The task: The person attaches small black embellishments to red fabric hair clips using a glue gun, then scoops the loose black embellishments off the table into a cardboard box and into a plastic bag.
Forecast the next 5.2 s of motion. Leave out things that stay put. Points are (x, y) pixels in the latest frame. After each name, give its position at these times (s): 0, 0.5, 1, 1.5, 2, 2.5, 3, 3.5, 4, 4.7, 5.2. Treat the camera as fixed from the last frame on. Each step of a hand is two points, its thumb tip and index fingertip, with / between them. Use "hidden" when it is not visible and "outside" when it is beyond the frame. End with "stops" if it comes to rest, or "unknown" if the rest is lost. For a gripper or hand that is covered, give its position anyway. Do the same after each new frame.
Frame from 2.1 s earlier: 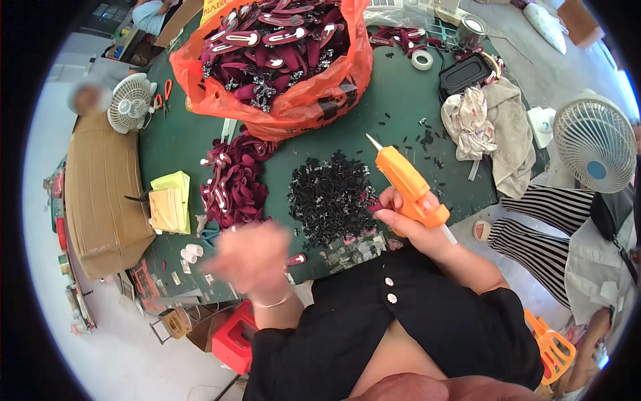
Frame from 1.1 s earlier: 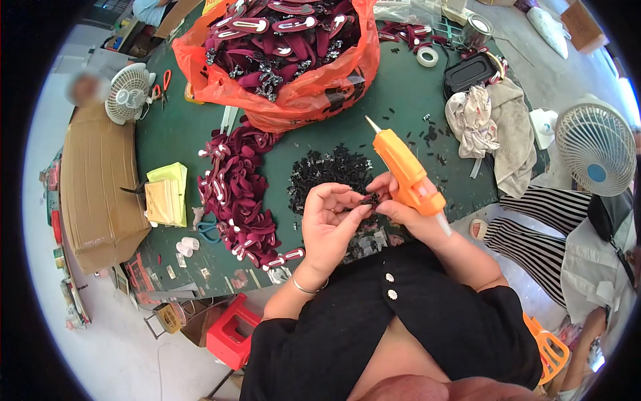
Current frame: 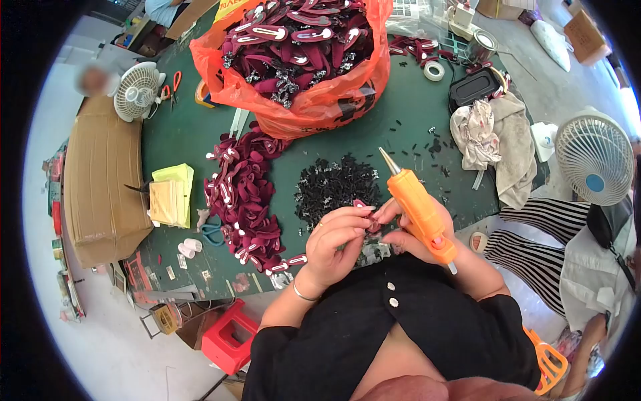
orange hot glue gun: (419, 212) (419, 226) (418, 232) (428, 195) (414, 183) (424, 192) (507, 202) (496, 195) (454, 175) (421, 195) (413, 231)
dark red fabric hair clip: (367, 216) (372, 221) (372, 221) (373, 219) (365, 205) (348, 182) hidden hidden hidden hidden hidden
small black embellishment: hidden hidden hidden hidden hidden hidden hidden (428, 149) (410, 184) (379, 209) (347, 196)
left hand: (359, 229)/(359, 228) (369, 236)/(362, 228) (368, 236)/(363, 233) (370, 226)/(355, 206) (362, 213)/(341, 191) (348, 193)/(334, 178) (386, 71)/(390, 64) (424, 153)/(428, 140) (402, 186)/(404, 180) (370, 214)/(371, 205) (342, 203)/(344, 197)
right hand: (383, 243)/(392, 205) (384, 243)/(402, 229) (388, 249)/(391, 226) (385, 227)/(404, 203) (378, 218)/(391, 194) (386, 216)/(402, 197) (469, 200)/(486, 197) (465, 198)/(478, 195) (425, 187)/(440, 181) (388, 212)/(401, 202) (399, 257)/(406, 236)

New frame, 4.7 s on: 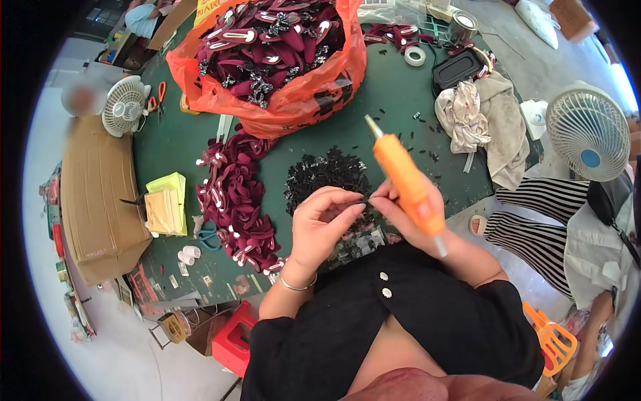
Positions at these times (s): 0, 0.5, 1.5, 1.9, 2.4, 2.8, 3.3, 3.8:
orange hot glue gun: (408, 183) (401, 221) (402, 219) (402, 219) (397, 194) (416, 184) (401, 187) (400, 171)
dark red fabric hair clip: hidden hidden hidden hidden hidden hidden (257, 230) (357, 207)
small black embellishment: (366, 202) (332, 191) (331, 190) (333, 189) (371, 223) (379, 199) (365, 215) (372, 210)
left hand: (358, 207)/(357, 198) (328, 198)/(329, 192) (327, 200)/(326, 194) (325, 200)/(326, 195) (359, 215)/(368, 214) (299, 233)/(299, 222) (272, 227)/(266, 218) (358, 220)/(360, 207)
right hand: (375, 203)/(388, 192) (389, 249)/(395, 227) unknown

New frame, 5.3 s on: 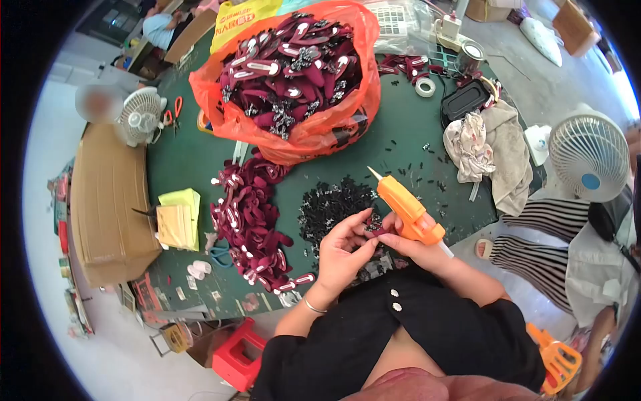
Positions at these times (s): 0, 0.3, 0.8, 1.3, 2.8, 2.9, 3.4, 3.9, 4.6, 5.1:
orange hot glue gun: (409, 209) (405, 211) (396, 220) (410, 206) (403, 206) (403, 205) (405, 202) (426, 207) (481, 204) (489, 215)
dark red fabric hair clip: (377, 230) (374, 226) (368, 223) (382, 223) (379, 231) (377, 230) (374, 232) (357, 215) hidden hidden
small black embellishment: (374, 223) (371, 221) (366, 220) (378, 219) (376, 231) (374, 230) (377, 235) (364, 213) hidden hidden
left hand: (376, 241)/(369, 209) (372, 236)/(352, 194) (366, 222)/(344, 198) (195, 268)/(212, 264) (373, 239)/(355, 224) (372, 238)/(352, 225) (370, 239)/(350, 223) (351, 223)/(344, 212) outside (300, 391)/(294, 389)
right hand: (384, 238)/(395, 223) (383, 236)/(391, 221) (376, 236)/(383, 223) (386, 230)/(395, 219) (378, 237)/(389, 218) (377, 235)/(389, 220) (382, 235)/(393, 220) (396, 231)/(411, 219) (456, 211)/(466, 209) (466, 218)/(475, 218)

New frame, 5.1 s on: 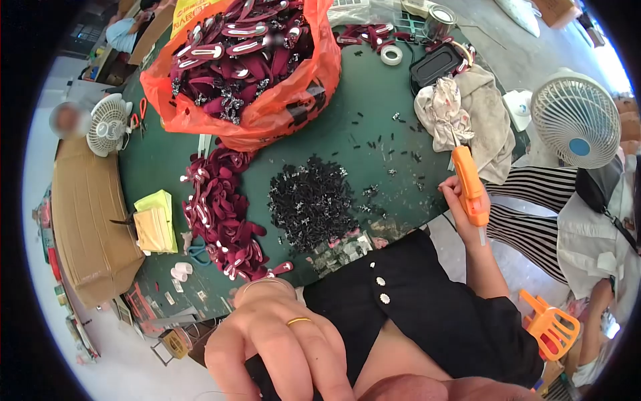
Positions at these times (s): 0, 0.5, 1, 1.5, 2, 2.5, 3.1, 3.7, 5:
orange hot glue gun: (471, 185) (474, 130) (475, 130) (487, 158) (480, 167) (416, 159) (426, 151) (424, 162) (420, 174)
pile of small black embellishments: (311, 203) (311, 203) (311, 203) (311, 203) (311, 203) (303, 198) (296, 197) (308, 209) (308, 209)
left hand: outside (308, 315)/(315, 304) (400, 125)/(412, 110) (417, 206)/(431, 181) (393, 215)/(377, 169) (345, 224)/(340, 191) (353, 207)/(338, 175) (385, 195)/(367, 159) (275, 329)/(281, 326)
right hand: (446, 189)/(456, 189) (450, 138)/(458, 133) (456, 138)/(465, 138) (463, 167)/(471, 165) (454, 179)/(460, 169) (397, 180)/(399, 155) (408, 174)/(403, 153) (438, 183)/(435, 167) (330, 214)/(324, 182)

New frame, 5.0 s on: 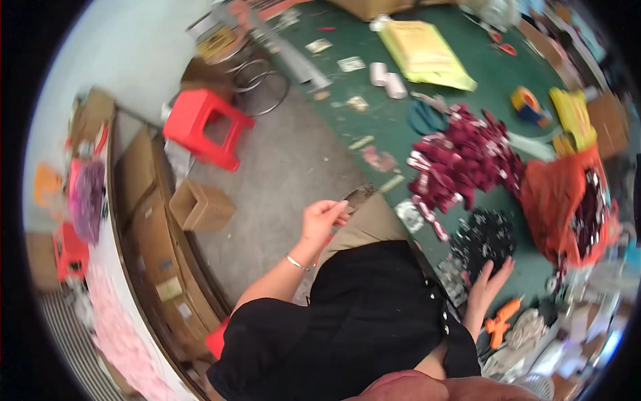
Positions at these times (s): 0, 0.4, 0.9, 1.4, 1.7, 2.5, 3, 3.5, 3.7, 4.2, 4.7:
small open cardboard box: (202, 208) (202, 208) (202, 208) (199, 207) (203, 213) (340, 164) (366, 201) (371, 208) (372, 210) (381, 218) (383, 216)
pile of dark red hair clips: (463, 160) (463, 160) (463, 160) (463, 160) (463, 160) (463, 160) (463, 160) (473, 152) (473, 145) stops
left hand: (344, 202)/(345, 208) (282, 231)/(285, 228) (253, 220)/(243, 216) (206, 208)/(200, 206) (214, 205)/(212, 209) (321, 203)/(320, 197) (363, 220)/(370, 216) (378, 225)/(385, 221) (381, 227)/(388, 223) (382, 239)/(393, 235) (384, 247)/(394, 245)
right hand: (490, 265)/(510, 258) (507, 238)/(514, 232) (304, 148)/(282, 128) (299, 114)/(285, 102) (304, 109)/(291, 100) (296, 186)/(282, 169) (442, 284)/(452, 276) (422, 179)/(440, 159) (422, 172)/(442, 153) (450, 289)/(465, 282) (427, 248)/(433, 241)

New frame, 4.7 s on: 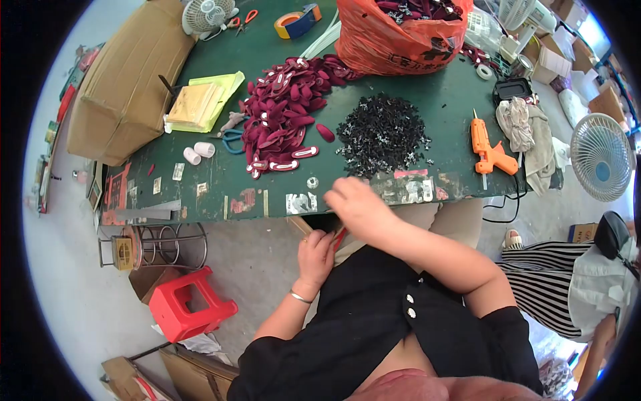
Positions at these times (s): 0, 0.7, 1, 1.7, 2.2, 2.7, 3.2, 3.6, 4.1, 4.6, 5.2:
small open cardboard box: (317, 224) (305, 220) (321, 222) (352, 225) (373, 227) (357, 221) (349, 236) (340, 245) (346, 237) (334, 240) (341, 239)
pile of small black embellishments: (383, 135) (383, 135) (383, 135) (383, 135) (383, 135) (383, 135) (383, 135) (383, 135) (383, 135) (364, 139) (362, 138)
left hand: (331, 244)/(333, 234) (304, 233)/(302, 226) (304, 234)/(300, 221) unknown
right hand: (337, 208)/(332, 199) (454, 247)/(461, 239) (488, 272)/(496, 258) unknown

